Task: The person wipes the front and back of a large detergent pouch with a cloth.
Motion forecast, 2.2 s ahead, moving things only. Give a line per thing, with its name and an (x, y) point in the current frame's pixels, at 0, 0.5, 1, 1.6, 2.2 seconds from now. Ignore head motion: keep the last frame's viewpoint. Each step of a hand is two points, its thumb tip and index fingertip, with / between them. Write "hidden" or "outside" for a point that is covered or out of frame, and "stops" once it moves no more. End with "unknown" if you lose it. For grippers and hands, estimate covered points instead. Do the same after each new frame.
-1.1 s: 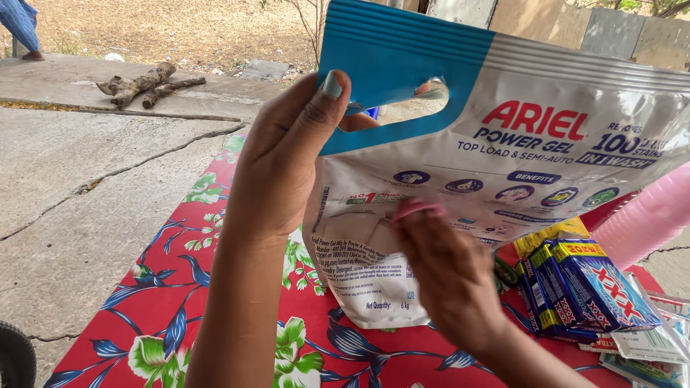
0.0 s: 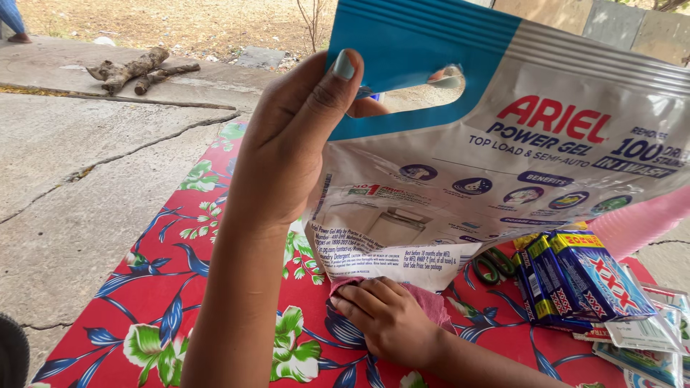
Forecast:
large Ariel detergent pouch: (469, 151) (483, 138) (482, 137) (479, 148) (488, 148)
pink cloth: (420, 302) (423, 300) (417, 298) (555, 190) (600, 177)
left hand: (347, 67)/(378, 92) (383, 91)/outside (361, 84)/(328, 3) (437, 108)/(400, 2) (438, 165)/(441, 32)
right hand: (365, 324)/(337, 301) (359, 335)/(334, 305) (354, 328)/(335, 305) (579, 168)/(570, 140) (682, 125)/(662, 92)

